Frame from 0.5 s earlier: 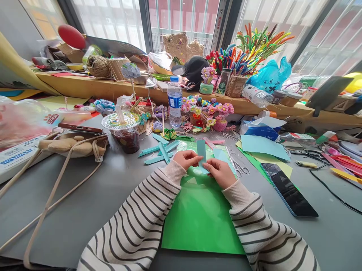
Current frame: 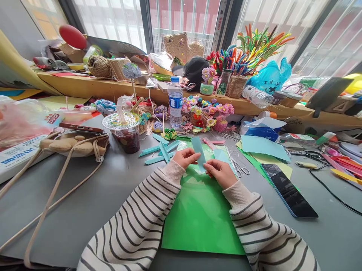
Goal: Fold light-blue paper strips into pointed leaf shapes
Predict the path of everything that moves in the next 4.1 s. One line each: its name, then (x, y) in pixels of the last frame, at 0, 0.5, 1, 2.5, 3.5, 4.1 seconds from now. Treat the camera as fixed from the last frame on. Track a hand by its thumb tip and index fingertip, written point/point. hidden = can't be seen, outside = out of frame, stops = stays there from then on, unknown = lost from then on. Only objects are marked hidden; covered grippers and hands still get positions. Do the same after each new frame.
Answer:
light-blue paper strip: (199, 154) (198, 155) (202, 161) (208, 158) (209, 157) (214, 154)
left hand: (203, 156)/(199, 158) (199, 151)/(196, 151) (201, 157)/(199, 150) (201, 158)/(200, 159) (199, 157)/(199, 157) (192, 150)/(193, 150)
right hand: (204, 165)/(205, 168) (212, 159)/(211, 162) (213, 159)/(213, 163) (219, 159)/(217, 155) (222, 158)/(220, 160) (225, 157)/(223, 158)

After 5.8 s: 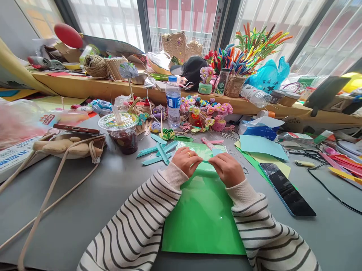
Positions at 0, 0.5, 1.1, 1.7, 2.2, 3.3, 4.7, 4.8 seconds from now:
light-blue paper strip: (205, 162) (209, 159) (209, 152) (204, 161) (204, 159) (205, 156) (206, 161) (207, 161)
left hand: (201, 161)/(203, 160) (193, 152)/(195, 150) (196, 156)/(196, 155) (201, 161)/(202, 161) (196, 156)/(198, 155) (195, 154)/(195, 155) (207, 168)/(205, 164) (207, 166)/(205, 164)
right hand: (211, 162)/(209, 163) (215, 160)/(212, 162) (226, 155)/(223, 155) (211, 162)/(208, 161) (212, 161)/(210, 162) (219, 159)/(219, 152) (209, 159)/(210, 163) (209, 159)/(208, 161)

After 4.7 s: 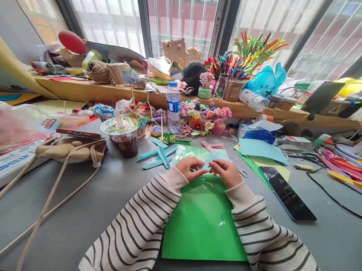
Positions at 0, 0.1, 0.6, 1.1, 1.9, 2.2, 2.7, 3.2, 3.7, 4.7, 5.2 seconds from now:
light-blue paper strip: (206, 165) (207, 165) (206, 166) (205, 165) (204, 169) (203, 172) (204, 178) (205, 179) (205, 179) (204, 184) (206, 185)
left hand: (207, 172)/(205, 167) (207, 170)/(205, 167) (208, 168)/(207, 168) (208, 167)/(209, 165) (206, 166)/(205, 161) (206, 164)/(204, 163) (207, 163)/(205, 164) (206, 162)/(203, 167) (205, 161)/(200, 169) (207, 167)/(202, 173) (208, 168)/(203, 174)

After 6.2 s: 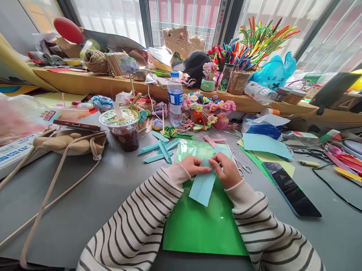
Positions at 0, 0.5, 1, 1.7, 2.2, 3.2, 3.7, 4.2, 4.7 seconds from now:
light-blue paper strip: (203, 183) (202, 184) (203, 180) (200, 184) (211, 148) (204, 148) stops
left hand: (214, 171)/(202, 174) (213, 172)/(205, 174) (212, 167)/(209, 167) (212, 172)/(206, 173) (195, 144)/(203, 155) (207, 158)/(203, 160) (208, 159)/(203, 163) (209, 164)/(202, 154) (209, 164)/(202, 153)
right hand: (210, 160)/(212, 166) (210, 162)/(211, 170) (211, 162)/(212, 168) (211, 162)/(212, 168) (224, 152)/(227, 152) (211, 161)/(211, 166) (210, 166)/(206, 165) (209, 162)/(208, 163) (210, 159)/(210, 161)

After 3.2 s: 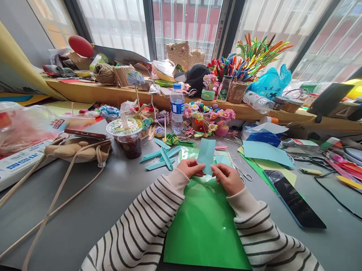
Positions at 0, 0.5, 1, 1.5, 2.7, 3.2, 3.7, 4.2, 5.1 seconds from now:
light-blue paper strip: (206, 156) (209, 157) (208, 156) (209, 156) (206, 155) (209, 155) (219, 158) stops
left hand: (208, 166)/(205, 168) (209, 167)/(204, 170) (210, 172)/(203, 161) (211, 172)/(203, 160) (211, 175)/(203, 162) (211, 172)/(198, 162) (213, 178)/(202, 164) (213, 175)/(201, 163) (212, 173)/(201, 163)

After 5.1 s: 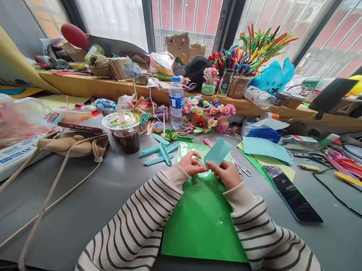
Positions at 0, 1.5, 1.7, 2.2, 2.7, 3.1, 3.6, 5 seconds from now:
light-blue paper strip: (217, 154) (202, 151) (196, 151) (194, 152) (193, 153) stops
left hand: (210, 169)/(200, 159) (208, 158)/(203, 158) (208, 161)/(203, 163) (208, 160)/(204, 163) (209, 161)/(203, 168) (208, 161)/(202, 169) (209, 161)/(203, 164) (209, 162)/(203, 167)

